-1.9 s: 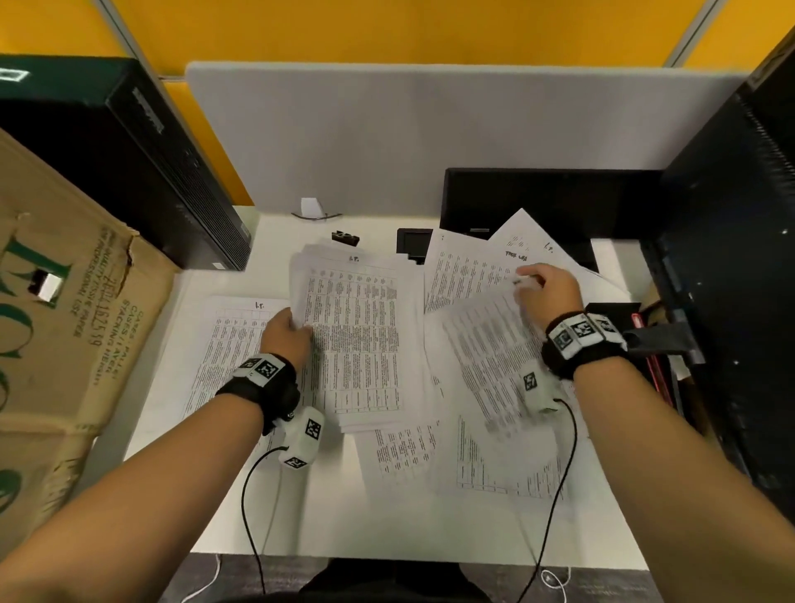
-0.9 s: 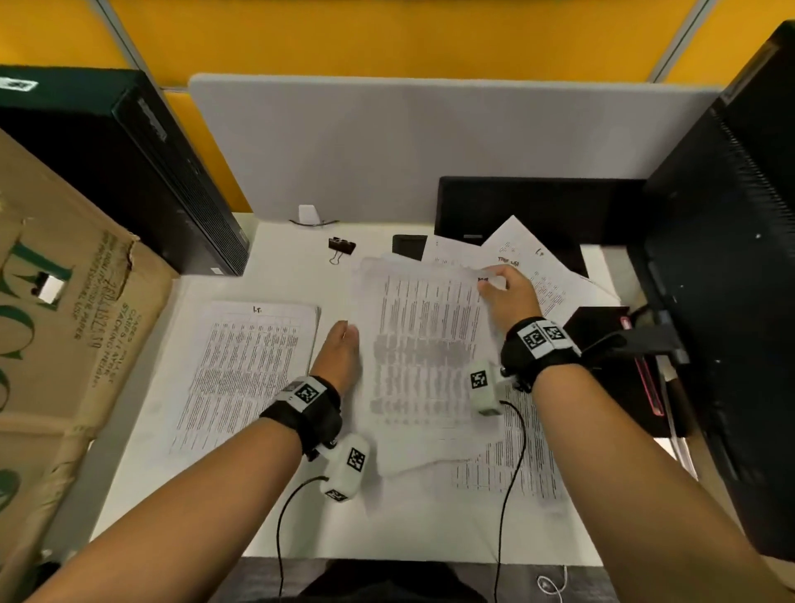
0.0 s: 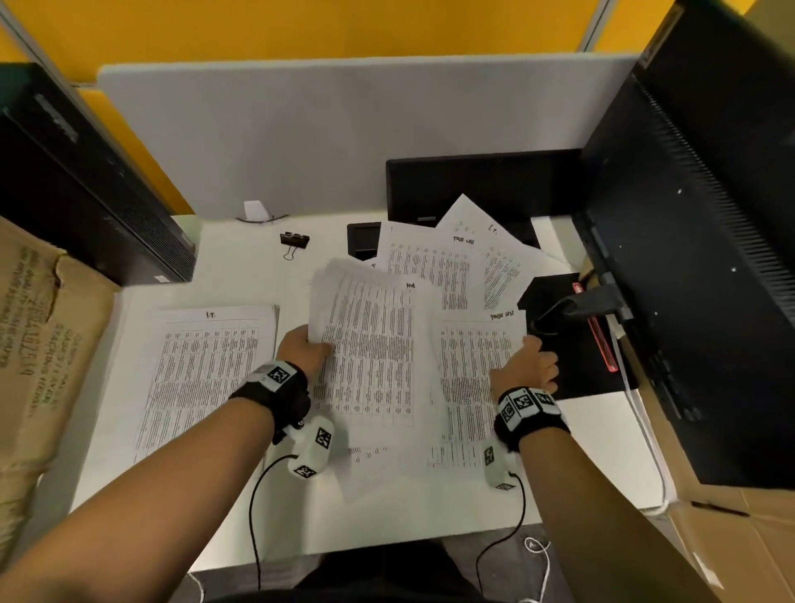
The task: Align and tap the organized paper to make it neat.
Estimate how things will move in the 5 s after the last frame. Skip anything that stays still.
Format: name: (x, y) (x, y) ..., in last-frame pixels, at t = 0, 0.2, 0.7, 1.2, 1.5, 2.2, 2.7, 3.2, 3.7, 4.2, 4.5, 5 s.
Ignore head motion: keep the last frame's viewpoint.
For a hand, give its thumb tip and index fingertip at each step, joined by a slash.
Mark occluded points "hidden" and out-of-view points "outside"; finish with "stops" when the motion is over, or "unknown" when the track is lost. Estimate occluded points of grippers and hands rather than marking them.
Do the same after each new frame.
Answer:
stack of printed papers: (373, 351) (349, 318) (323, 317) (334, 320) (324, 310) (363, 341) (346, 338) (344, 331) (340, 332) (342, 327) (324, 321) (375, 323)
printed task list sheets: (472, 388) (456, 394) (438, 364) (552, 183) (385, 243) (342, 331) hidden hidden hidden hidden hidden hidden
printed task list sheet: (432, 267) (432, 267) (432, 267) (432, 267) (432, 267) (432, 267) (427, 273) (454, 271) (459, 267) (459, 193) (380, 284) hidden
printed sheet marked I.T.: (499, 259) (499, 259) (499, 259) (499, 259) (499, 259) (499, 259) (499, 259) (449, 189) (439, 183) hidden hidden hidden
printed task list pages: hidden hidden (417, 358) (417, 358) (417, 358) (417, 358) (417, 358) (417, 358) (417, 358) (417, 358) (399, 347) (373, 331)
left hand: (330, 344)/(326, 335) (305, 316)/(299, 305) (279, 320)/(275, 308) (288, 318)/(286, 307) (301, 313)/(294, 298) (308, 345)/(305, 331) (294, 341)/(288, 325) (293, 332)/(284, 317) (288, 334)/(279, 321) (286, 334)/(287, 314) (302, 319)/(305, 300) (320, 314)/(317, 299)
right hand: (495, 377)/(525, 345) (514, 369)/(519, 344) (554, 312)/(541, 308) (648, 176)/(655, 149) (502, 245)/(507, 226) (426, 309)/(437, 291) (446, 319)/(479, 308) (483, 302)/(497, 305) (501, 295)/(503, 293) (518, 239)/(517, 228) (453, 300)/(445, 295) (427, 325)/(440, 303)

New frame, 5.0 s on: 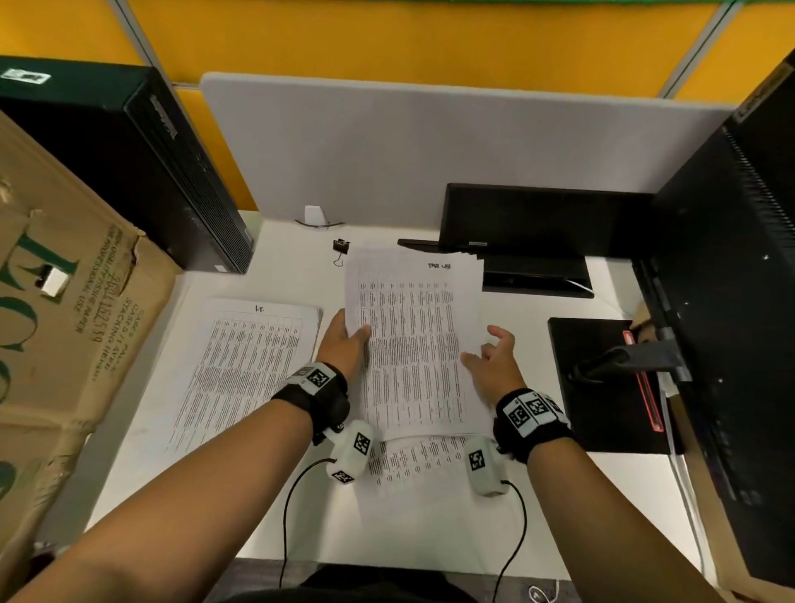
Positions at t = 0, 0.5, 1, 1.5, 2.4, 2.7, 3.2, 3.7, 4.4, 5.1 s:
stack of printed papers: (416, 342) (491, 349) (492, 361) (484, 361) (457, 361) (444, 358) (486, 357) (488, 359) (506, 354) (430, 338)
printed task list pages: (421, 353) (399, 337) (418, 335) (398, 308) (457, 368) hidden hidden hidden hidden hidden
printed sheet marked HR: (416, 466) (416, 466) (416, 466) (416, 466) (416, 466) (416, 466) (416, 466) (412, 395) (425, 345) (440, 341)
left hand: (365, 325)/(364, 309) (385, 357)/(357, 343) (386, 328)/(368, 307) (336, 291)/(338, 295) (384, 338)/(380, 335) (380, 343)/(369, 324) (366, 398)/(342, 370) (376, 379)/(378, 373) (362, 289)/(347, 289) (388, 316)/(383, 301)
right hand: (467, 352)/(483, 331) (534, 355)/(532, 347) (539, 366)/(537, 360) (528, 373)/(527, 358) (516, 354)/(504, 347) (483, 367)/(482, 347) (528, 372)/(527, 351) (535, 376)/(536, 358) (528, 363)/(517, 345) (472, 341)/(471, 326)

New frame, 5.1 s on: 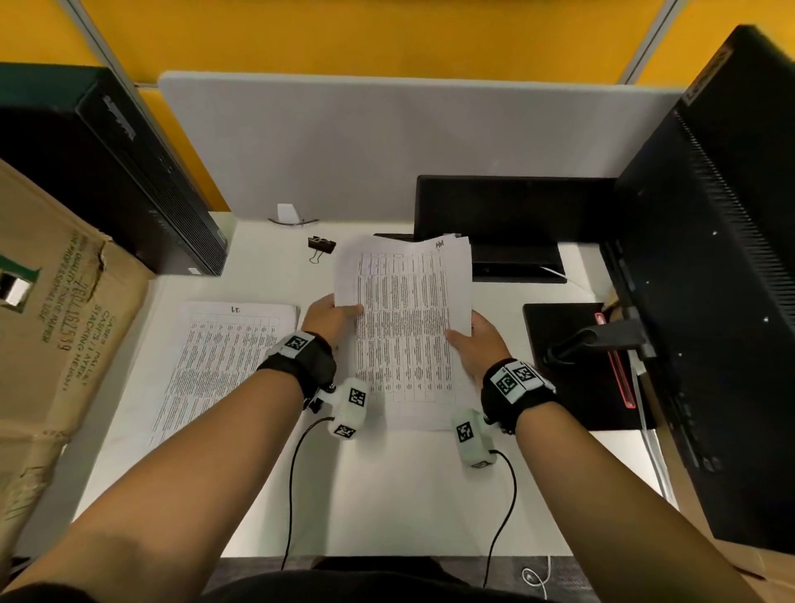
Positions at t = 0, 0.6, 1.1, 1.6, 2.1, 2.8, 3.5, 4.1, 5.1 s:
stack of printed papers: (405, 329) (418, 284) (413, 281) (413, 286) (407, 255) (413, 279) (417, 289) stops
left hand: (362, 310)/(357, 295) (366, 272)/(356, 254) (350, 221)/(345, 241) (331, 216)/(343, 259) (305, 181)/(319, 231) (354, 258)/(352, 240) (345, 227)/(356, 255) (358, 230)/(363, 249) (348, 281)/(356, 266)
right hand: (446, 330)/(446, 316) (461, 294)/(473, 268) (472, 232)/(472, 243) (481, 215)/(468, 248) (456, 239)/(458, 222) (451, 270)/(452, 256) (482, 232)/(468, 252) (476, 239)/(470, 247) (467, 300)/(458, 280)

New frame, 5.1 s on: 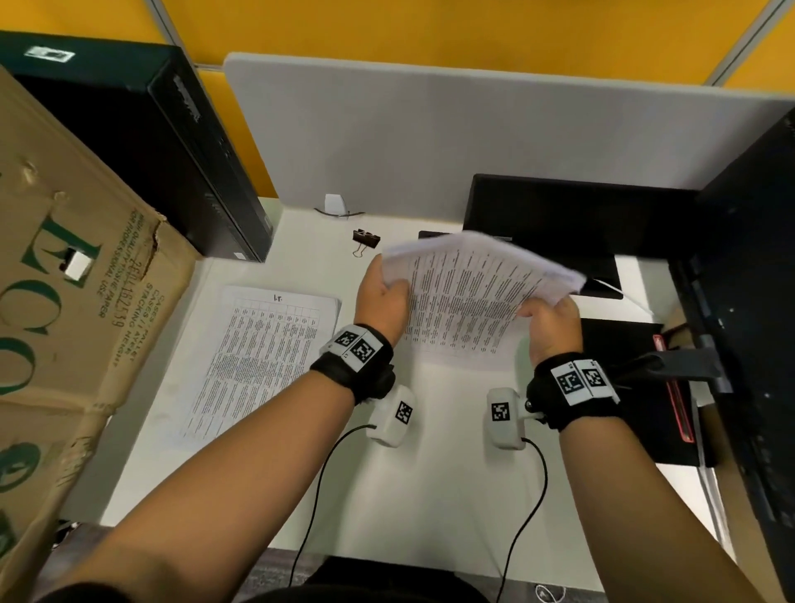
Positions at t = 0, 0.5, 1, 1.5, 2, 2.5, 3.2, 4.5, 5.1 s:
stack of printed papers: (467, 298) (334, 296) (271, 367) (278, 371) (372, 344) (488, 292) (491, 305) (480, 304) (481, 305)
left hand: (401, 282)/(409, 267) (253, 250)/(263, 236) (206, 326)/(212, 307) (228, 327)/(220, 330) (315, 287)/(316, 292) (421, 272)/(420, 263) (436, 239)/(432, 246) (435, 272)/(427, 265) (399, 235)/(430, 251)
right hand: (523, 312)/(517, 290) (392, 281)/(385, 263) (317, 346)/(323, 339) (325, 344)/(339, 339) (416, 322)/(420, 310) (544, 299)/(549, 268) (558, 245)/(560, 241) (536, 280)/(542, 265) (565, 244)/(549, 251)

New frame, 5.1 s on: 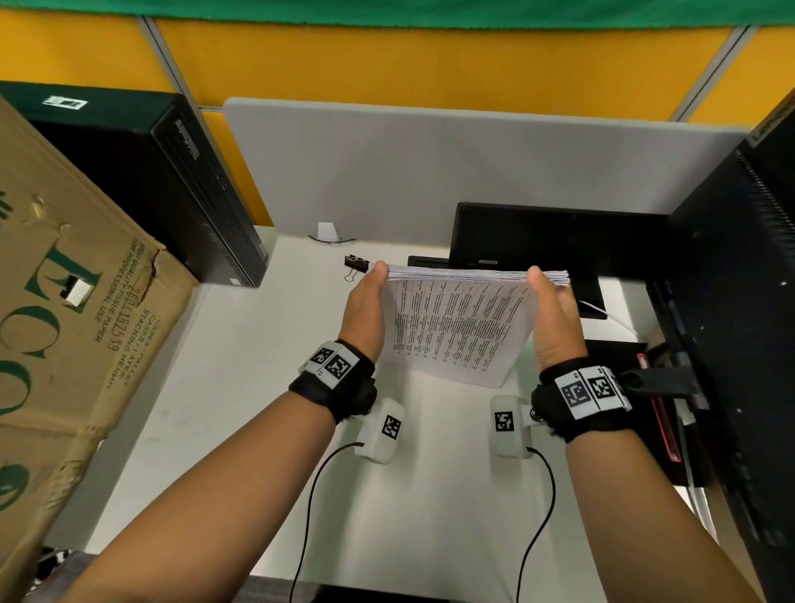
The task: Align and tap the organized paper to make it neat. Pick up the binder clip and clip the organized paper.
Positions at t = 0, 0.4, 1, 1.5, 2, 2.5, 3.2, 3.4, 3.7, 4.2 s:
stack of printed papers: (460, 326) (460, 324) (430, 426) (432, 425) (431, 416) (385, 392) (373, 374) (396, 388) (430, 412) (439, 415)
black binder clip: (356, 265) (356, 265) (356, 265) (356, 265) (356, 265) (356, 265) (365, 252) (385, 277) (438, 309) (446, 321)
left hand: (380, 260)/(410, 275) (402, 268)/(408, 258) (394, 361)/(382, 323) (387, 360)/(395, 335) (387, 354)/(398, 331) (341, 338)/(348, 315) (331, 325)/(338, 300) (349, 340)/(358, 314) (386, 355)/(395, 330) (400, 354)/(407, 331)
right hand: (536, 267)/(523, 274) (524, 281)/(526, 270) (467, 364)/(475, 364) (467, 361)/(476, 357) (472, 356)/(472, 329) (409, 300)/(409, 286) (356, 260)/(368, 245) (384, 286)/(403, 258) (440, 304)/(452, 290) (451, 315)/(453, 301)

